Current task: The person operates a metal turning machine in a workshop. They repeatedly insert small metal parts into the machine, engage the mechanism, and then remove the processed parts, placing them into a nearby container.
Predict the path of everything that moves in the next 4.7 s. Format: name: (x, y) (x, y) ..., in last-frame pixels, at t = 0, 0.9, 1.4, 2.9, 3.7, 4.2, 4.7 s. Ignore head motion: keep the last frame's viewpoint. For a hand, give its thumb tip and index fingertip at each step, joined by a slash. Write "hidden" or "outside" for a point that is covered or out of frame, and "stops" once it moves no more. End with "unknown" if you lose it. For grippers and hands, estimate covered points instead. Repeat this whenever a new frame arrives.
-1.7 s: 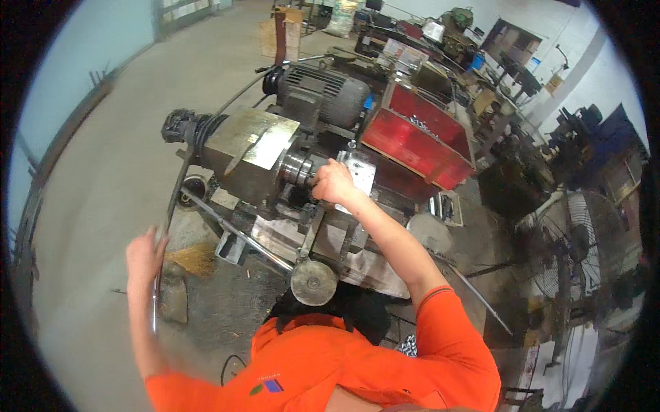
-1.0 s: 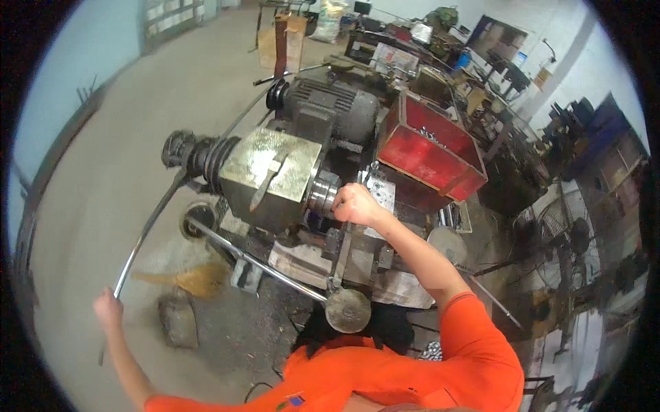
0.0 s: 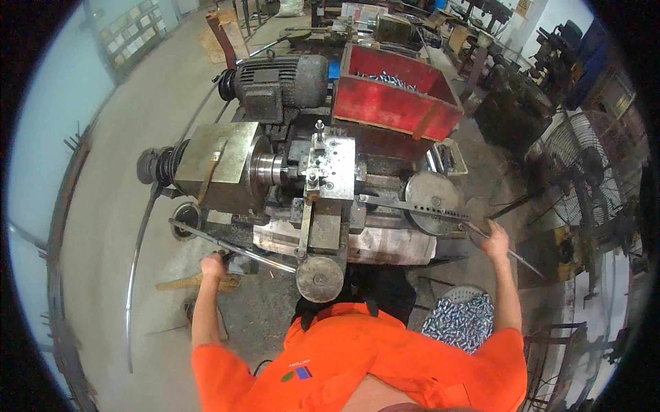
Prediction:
steel feed lever with large disc: (493, 241) (445, 276) (483, 249) (495, 245) stops
small shiny metal part: (292, 171) (292, 171) (292, 171) (280, 171) (353, 78) hidden hidden
left hand: (226, 261)/(221, 255) (201, 230)/(200, 228) (207, 228)/(207, 228) (126, 324)/(132, 330) (207, 277)/(198, 264) (274, 242)/(268, 245) (271, 247)/(266, 250)
right hand: (487, 238)/(490, 221) (438, 318)/(442, 317) (495, 268)/(507, 254) (286, 183)/(289, 175) (351, 124)/(345, 88) (436, 297)/(441, 290) (468, 293)/(473, 293)

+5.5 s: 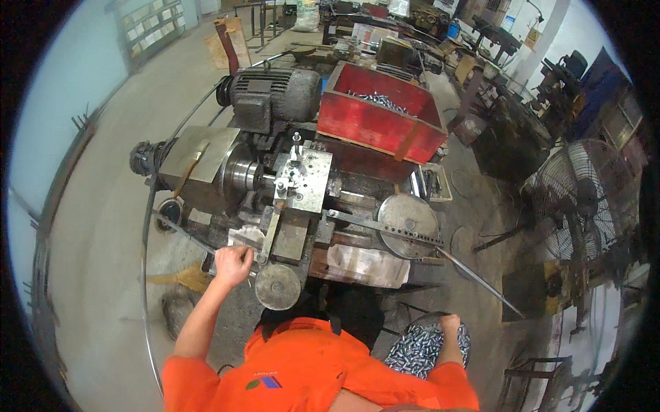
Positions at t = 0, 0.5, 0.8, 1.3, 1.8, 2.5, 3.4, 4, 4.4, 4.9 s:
long curved steel clamping lever: (144, 247) (144, 247) (144, 247) (144, 247) (144, 247) (119, 246) (129, 235) stops
steel feed lever with large disc: (476, 277) (476, 277) (476, 277) (476, 277) (476, 277) (476, 277) (476, 277) (448, 293) (414, 303) (438, 302)
small shiny metal part: hidden (407, 284) (332, 250) (294, 252) (272, 175) (273, 175) (268, 179) stops
left hand: (251, 251)/(247, 255) (273, 246)/(271, 251) (326, 251)/(332, 261) (293, 253)/(288, 269) (137, 289)/(130, 286) (106, 298)/(104, 295) (202, 263)/(199, 256) (174, 221)/(179, 228) (183, 222)/(181, 219) (181, 225)/(182, 228)
right hand: (442, 319)/(447, 319) (413, 302)/(413, 284) (328, 280)/(323, 265) (307, 284)/(293, 269) (277, 187)/(278, 183) (275, 185)/(276, 183) (398, 248)/(399, 228) (451, 322)/(459, 318) (400, 344)/(403, 339) (442, 331)/(450, 324)

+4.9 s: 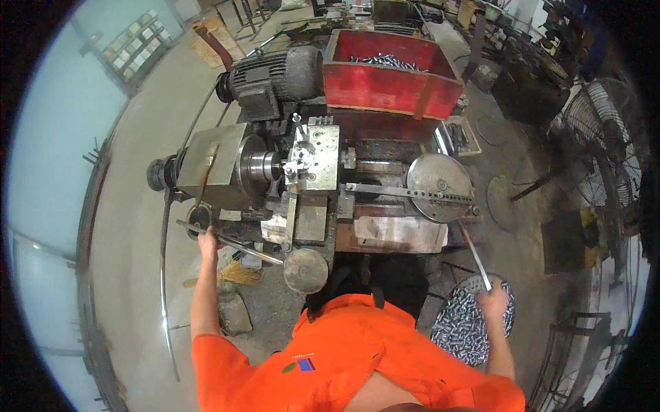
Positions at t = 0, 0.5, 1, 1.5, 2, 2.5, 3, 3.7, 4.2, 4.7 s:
long curved steel clamping lever: (163, 250) (163, 250) (163, 250) (163, 250) (175, 251) stops
steel feed lever with large disc: (478, 264) (511, 234) (515, 239) stops
small shiny metal part: (283, 166) (283, 166) (283, 166) (283, 166) (271, 166) (323, 66) hidden hidden hidden hidden
left hand: (211, 225)/(213, 228) (223, 241)/(224, 243) (261, 254)/(252, 256) (215, 247)/(212, 242) (182, 293)/(184, 301) (212, 254)/(204, 246) (269, 231)/(269, 227) (281, 235)/(277, 231) (284, 231)/(279, 228) (249, 236)/(247, 230)
right hand: (484, 294)/(493, 286) (486, 247)/(507, 229) (453, 266)/(457, 254) (314, 181)/(307, 165) (280, 181)/(279, 172) (327, 111)/(318, 81) (447, 293)/(453, 284) (479, 293)/(487, 290) (479, 291)/(483, 290) (401, 227)/(390, 217)

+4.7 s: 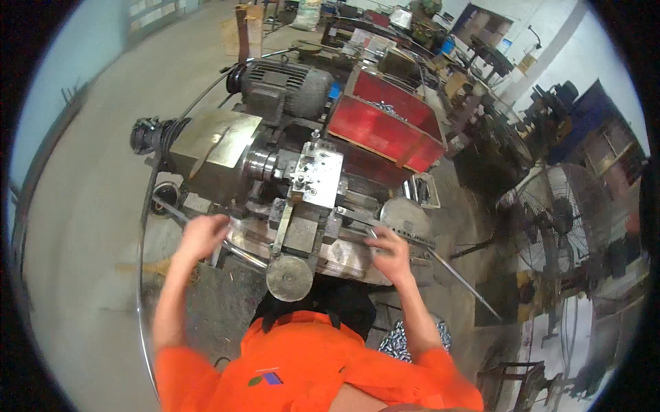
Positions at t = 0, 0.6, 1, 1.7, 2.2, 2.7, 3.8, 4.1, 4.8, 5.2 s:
long curved steel clamping lever: (141, 237) (145, 234) (121, 222) (119, 218) (119, 218) (119, 218) (119, 218) (119, 218) (119, 218) (119, 230)
steel cross-slide lever with small disc: (229, 246) (229, 246) (229, 246) (229, 246) (229, 246) (211, 238) (222, 236) stops
steel feed lever with large disc: (461, 279) (461, 279) (461, 279) (461, 279) (459, 280) (419, 301) (459, 279) stops
small shiny metal part: (370, 235) (279, 166) (287, 168) (280, 172) (280, 172) (280, 172) (280, 172) (280, 172) (280, 172) (273, 170)
left hand: (227, 232)/(224, 226) (150, 304)/(144, 306) (97, 282)/(94, 278) (206, 259)/(200, 253) (187, 251)/(181, 245) (182, 208)/(182, 212) (184, 208)/(187, 214) (196, 247)/(189, 245) (199, 260)/(191, 255) (103, 262)/(108, 274)
right hand: (376, 254)/(370, 243) (281, 172)/(282, 170) (285, 179)/(292, 175) (348, 219)/(346, 206) (456, 290)/(463, 282) (413, 333)/(415, 330) (455, 287)/(469, 274) (417, 301)/(433, 286) (379, 232)/(381, 215) (283, 185)/(279, 180)

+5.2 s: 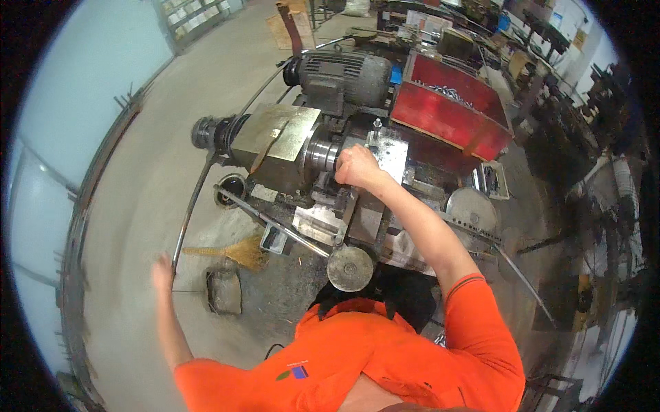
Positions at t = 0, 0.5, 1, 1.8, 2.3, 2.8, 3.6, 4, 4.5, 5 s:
long curved steel clamping lever: (188, 218) (212, 217) stops
small shiny metal part: (339, 160) (363, 164) (387, 236) (387, 243) (405, 224) hidden hidden hidden hidden hidden
left hand: (170, 248)/(175, 258) (215, 260)/(205, 264) (384, 234)/(380, 242) (381, 237)/(389, 253) (374, 239)/(378, 247) (310, 225)/(310, 217) (307, 223)/(304, 219) (312, 223)/(308, 221) (314, 222)/(310, 220) (241, 213)/(239, 207)
right hand: (348, 174)/(345, 169) (363, 177)/(363, 172) (393, 260)/(396, 251) (394, 268)/(390, 250) (411, 247)/(405, 228) (441, 185)/(446, 160) (480, 331)/(486, 330) (481, 324)/(487, 324) (482, 318)/(484, 319) (399, 209)/(394, 198)

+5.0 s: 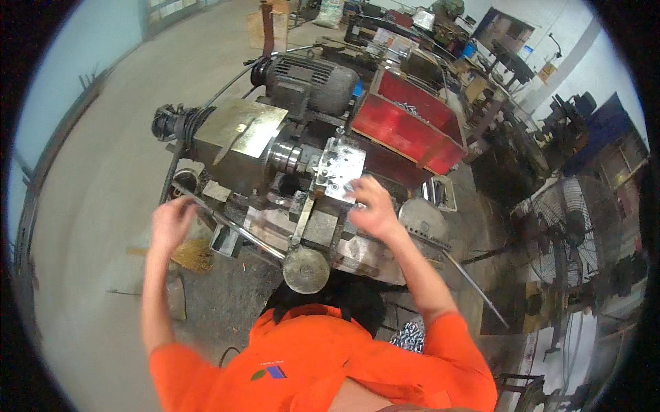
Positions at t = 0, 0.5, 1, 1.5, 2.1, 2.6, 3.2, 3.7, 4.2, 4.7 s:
long curved steel clamping lever: (165, 196) (157, 218) (131, 200) stops
steel cross-slide lever with small disc: (237, 229) (237, 229) (237, 229) (237, 229) (237, 229) (228, 231) (225, 229) stops
steel feed lever with large disc: (471, 282) (471, 282) (471, 282) (471, 282) (466, 281) (423, 301) (434, 296) (476, 278) stops
small shiny metal part: (350, 187) (296, 160) (302, 163) stops
left hand: (192, 210)/(191, 203) (159, 280)/(152, 284) (105, 250)/(102, 247) (189, 240)/(182, 239) (192, 223)/(188, 221) (193, 196)/(194, 198) (190, 195)/(192, 204) (190, 204)/(192, 210) (227, 242)/(216, 246) (208, 249)/(200, 246)
right hand: (353, 213)/(349, 202) (298, 167)/(302, 164) (304, 170)/(312, 168) (357, 206)/(357, 192) (469, 293)/(472, 290) (413, 332)/(413, 330) (425, 330)/(436, 318) (457, 288)/(475, 275) (412, 299)/(419, 287) (374, 208)/(374, 188)

